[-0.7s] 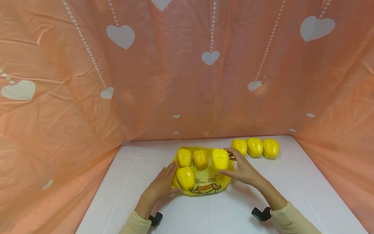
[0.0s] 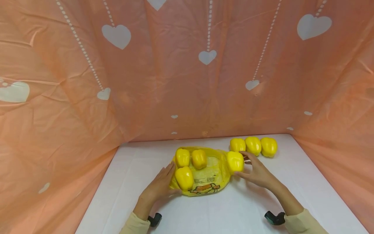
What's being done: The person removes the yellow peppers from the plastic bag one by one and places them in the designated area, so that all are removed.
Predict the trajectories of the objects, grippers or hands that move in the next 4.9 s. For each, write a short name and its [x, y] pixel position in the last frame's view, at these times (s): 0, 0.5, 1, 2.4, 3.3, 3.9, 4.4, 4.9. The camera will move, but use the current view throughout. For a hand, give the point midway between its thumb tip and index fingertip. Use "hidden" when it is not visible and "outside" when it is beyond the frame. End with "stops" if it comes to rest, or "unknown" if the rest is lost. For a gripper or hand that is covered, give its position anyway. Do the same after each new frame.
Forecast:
yellow bell pepper: [235, 162] [242, 164] stops
right hand: [235, 162] [242, 163] [242, 165] [239, 160] [213, 157] [203, 158] [199, 158] [198, 158]

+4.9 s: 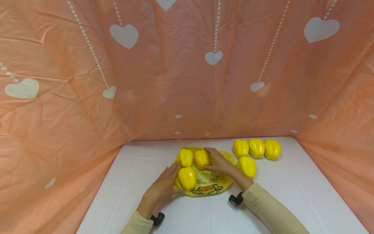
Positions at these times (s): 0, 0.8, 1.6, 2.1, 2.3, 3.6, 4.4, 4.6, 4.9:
yellow bell pepper: [202, 160] [202, 160] [203, 164] [207, 163] [209, 162] [237, 159] [252, 157] [257, 157] [262, 158]
right hand: [201, 158] [201, 159] [202, 162] [205, 163] [209, 162] [237, 158] [253, 157] [258, 157] [263, 158]

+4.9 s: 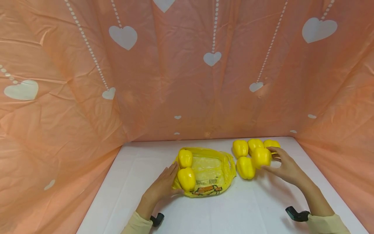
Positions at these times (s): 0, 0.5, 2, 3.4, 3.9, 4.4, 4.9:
yellow bell pepper: [261, 158] [265, 161] [263, 166] stops
right hand: [262, 158] [267, 162] [264, 166] [231, 166] [216, 170] [204, 174] [195, 176]

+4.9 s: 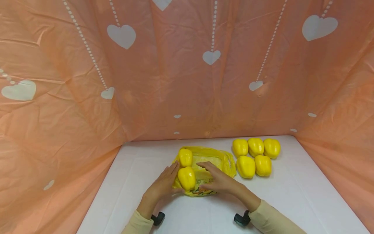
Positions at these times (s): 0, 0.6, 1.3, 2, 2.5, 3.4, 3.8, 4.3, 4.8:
yellow bell pepper: [186, 178] [186, 178] [187, 178] [193, 176] [201, 172] [221, 165] [230, 163] [245, 160] [257, 156]
right hand: [195, 175] [188, 177] [187, 177] [193, 175] [202, 171] [222, 165] [232, 164] [246, 160] [258, 158]

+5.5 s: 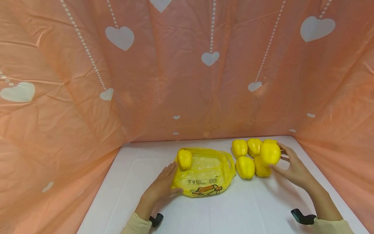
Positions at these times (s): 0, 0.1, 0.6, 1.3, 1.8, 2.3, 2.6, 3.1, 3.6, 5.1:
yellow bell pepper: [270, 153] [272, 153] [279, 157] [281, 164] stops
right hand: [271, 155] [273, 155] [281, 158] [282, 164] [280, 165] [281, 166] [282, 164] [280, 158] [267, 154] [214, 159]

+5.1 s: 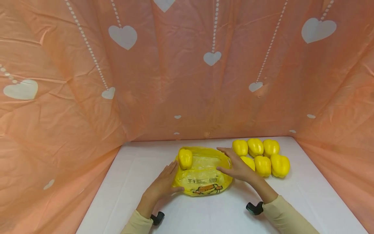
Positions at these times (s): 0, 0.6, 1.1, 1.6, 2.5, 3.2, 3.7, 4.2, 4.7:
yellow bell pepper: [185, 159] [185, 159] [185, 159] [185, 159] [185, 158] [188, 158] [194, 157] [205, 158] [218, 164]
right hand: [215, 158] [201, 159] [193, 158] [188, 159] [184, 158] [187, 158] [193, 157] [205, 159] [218, 165]

